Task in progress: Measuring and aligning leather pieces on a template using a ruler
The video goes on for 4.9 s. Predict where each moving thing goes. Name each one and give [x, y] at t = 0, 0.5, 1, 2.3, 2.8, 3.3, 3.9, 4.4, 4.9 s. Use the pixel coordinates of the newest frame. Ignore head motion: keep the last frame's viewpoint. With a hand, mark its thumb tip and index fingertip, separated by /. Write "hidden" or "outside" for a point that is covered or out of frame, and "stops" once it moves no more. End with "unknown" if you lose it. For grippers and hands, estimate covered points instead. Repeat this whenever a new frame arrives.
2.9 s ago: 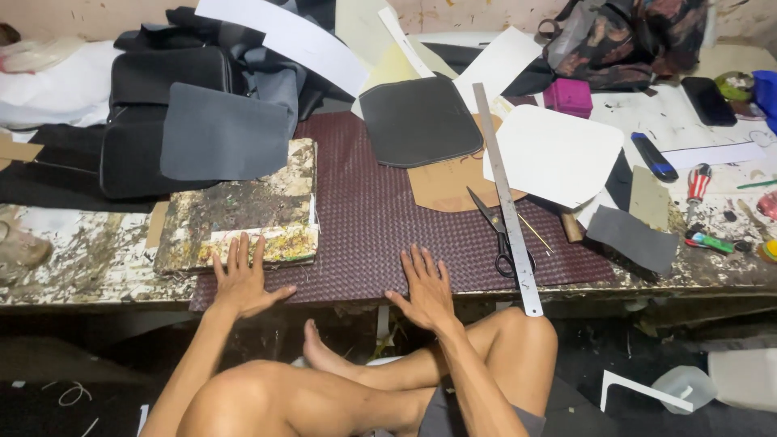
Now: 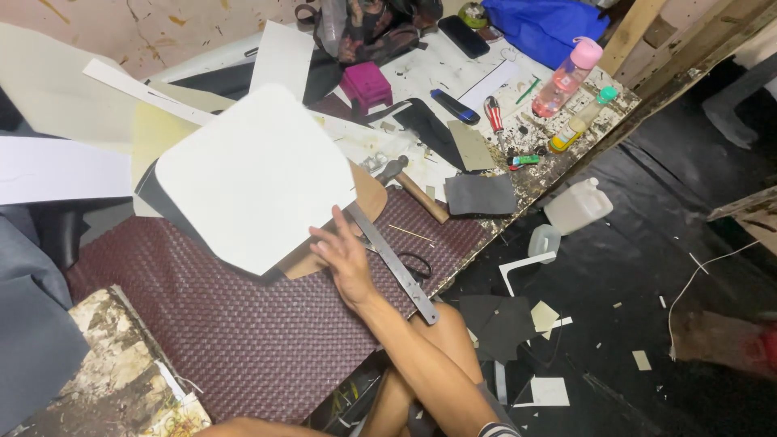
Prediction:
white rounded template: [253, 180] [231, 228] stops
wide black leather piece: [431, 131] [431, 131] [431, 131] [431, 131] [431, 131] [406, 108] [298, 282] [280, 313] [114, 335]
long black strap: [386, 112] [386, 112] [386, 112] [386, 112] [383, 105] [398, 68] [315, 327] [325, 377] [280, 297]
right hand: [318, 247]/[333, 212] [317, 320]/[309, 307] [309, 323]/[306, 311] [418, 82]/[424, 69] [390, 99]/[396, 94] [415, 66]/[420, 53] [324, 378]/[316, 351] [331, 419]/[325, 376] [279, 335]/[275, 302]

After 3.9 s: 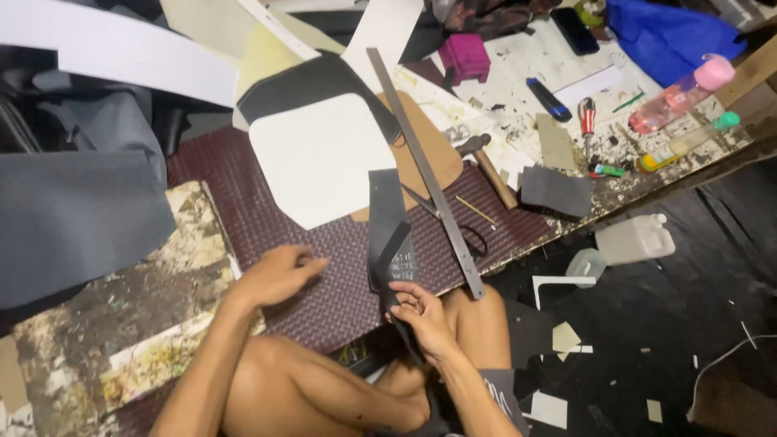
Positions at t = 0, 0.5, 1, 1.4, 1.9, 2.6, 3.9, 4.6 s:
wide black leather piece: [387, 225] [359, 249] [264, 210] [375, 290] [446, 305] [610, 117] [541, 151] [541, 151]
long black strap: [387, 269] [391, 313] [367, 234] stops
short black leather strip: [449, 76] [449, 76] [449, 76] [449, 76] [449, 76] [449, 76] [475, 71] [400, 275]
left hand: [323, 264]/[312, 259] [341, 260]/[338, 251] [237, 209]/[217, 191] [362, 282]/[380, 247] [365, 310]/[372, 268] [393, 259]/[377, 268] [381, 250]/[368, 269] [373, 275]/[369, 268]
right hand: [394, 312]/[390, 288] [404, 342]/[401, 308] [378, 258]/[380, 230] [441, 251]/[384, 249] [507, 291]/[512, 289] [640, 122]/[656, 105] [480, 80]/[481, 69] [398, 282]/[405, 262]

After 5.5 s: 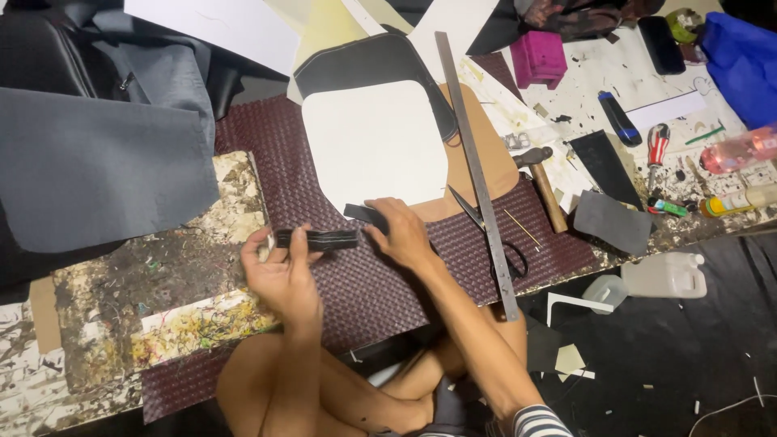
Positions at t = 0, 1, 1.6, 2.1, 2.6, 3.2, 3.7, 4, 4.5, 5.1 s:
long black strap: [369, 217] [418, 255] [416, 266] [404, 265] [403, 262] stops
short black leather strip: [316, 239] [355, 252] [406, 242] [390, 235] [388, 236] hidden hidden hidden hidden hidden
left hand: [293, 229]/[262, 226] [330, 234]/[328, 225] [394, 231]/[395, 218] [384, 229]/[391, 219] [385, 238]/[394, 219] [381, 243]/[391, 221] stops
right hand: [370, 229]/[365, 203] [416, 250]/[416, 242] [423, 257]/[421, 258] [406, 253]/[405, 256] [404, 249]/[402, 252] stops

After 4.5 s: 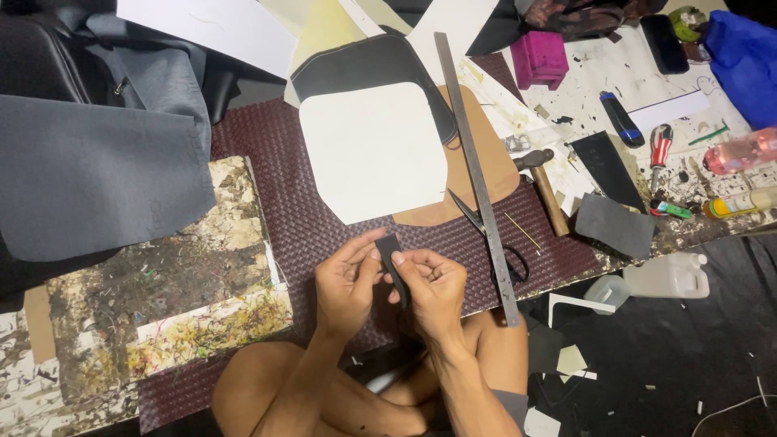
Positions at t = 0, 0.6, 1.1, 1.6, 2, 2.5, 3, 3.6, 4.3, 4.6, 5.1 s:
long black strap: [395, 267] [394, 267] [394, 268] [392, 272] [391, 275] [390, 275] [410, 272] [411, 293] [420, 299] [471, 305] [496, 282]
short black leather strip: hidden hidden hidden hidden hidden hidden [410, 281] [413, 301] [416, 322] [431, 309] [411, 283]
left hand: [379, 253]/[386, 230] [377, 254]/[386, 231] [383, 252]/[385, 235] [382, 251]/[383, 237] [383, 250]/[381, 241] [380, 248]/[381, 241] [385, 237]/[381, 226] [369, 252]/[365, 245] [364, 271]/[353, 259] [383, 280]/[374, 264] [382, 277]/[376, 269]
right hand: [397, 258]/[396, 261] [397, 258]/[395, 261] [397, 260]/[394, 263] [393, 261]/[391, 264] [391, 262]/[390, 266] [390, 266]/[389, 267] [420, 292]/[419, 288] [433, 317]/[434, 331] [441, 316]/[443, 329] [469, 307]/[468, 310] [507, 304]/[502, 291]

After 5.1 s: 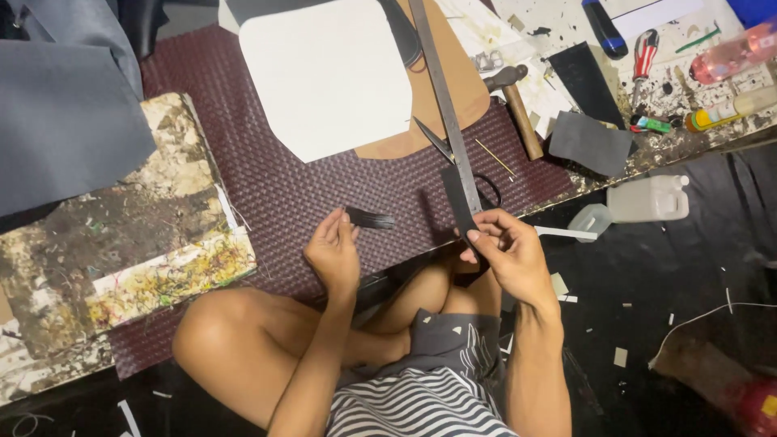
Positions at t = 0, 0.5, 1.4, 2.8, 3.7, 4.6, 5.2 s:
white rounded template: [325, 76] [325, 76] [325, 76] [331, 87] [361, 169] stops
long black strap: [463, 214] [390, 211] [356, 215] [395, 204] [402, 183] [371, 182] [361, 188]
short black leather strip: [369, 220] [353, 203] [353, 203] [353, 203] [353, 203] [357, 189] hidden
left hand: [347, 218]/[341, 210] [333, 238]/[314, 220] [316, 231]/[312, 212] [333, 161]/[317, 129] [342, 239]/[331, 221] [342, 200]/[332, 198] [325, 205]/[323, 189]
right hand: [473, 236]/[469, 223] [404, 213]/[402, 208] [366, 216]/[367, 215] [389, 226]/[394, 198] [392, 194]/[401, 175] [378, 179]/[380, 172] [368, 185]/[369, 178]

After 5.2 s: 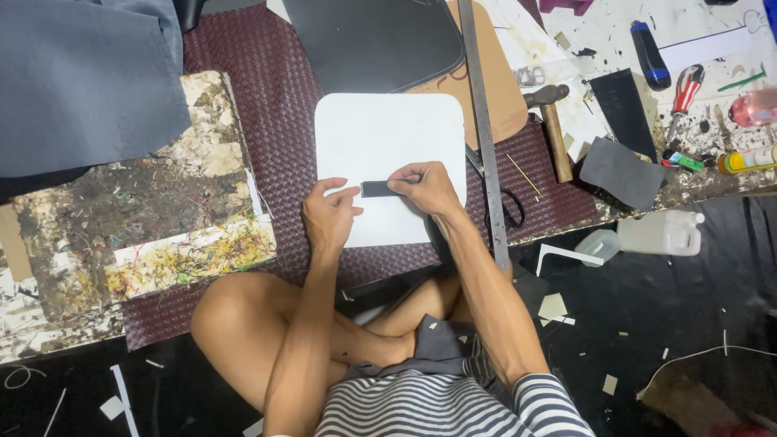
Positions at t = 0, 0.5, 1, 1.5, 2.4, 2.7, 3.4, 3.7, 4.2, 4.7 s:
long black strap: [385, 188] [382, 188] [381, 188] [380, 188] [381, 188] [381, 189] [383, 189] [383, 190] [386, 189] [411, 188]
right hand: [393, 186]/[394, 179] [391, 188]/[392, 181] [391, 188]/[391, 181] [390, 188]/[390, 181] [389, 189]/[390, 181] [389, 189]/[389, 182] [387, 190]/[389, 183] [388, 191]/[391, 183] [393, 191]/[398, 181] [429, 186]/[428, 172]

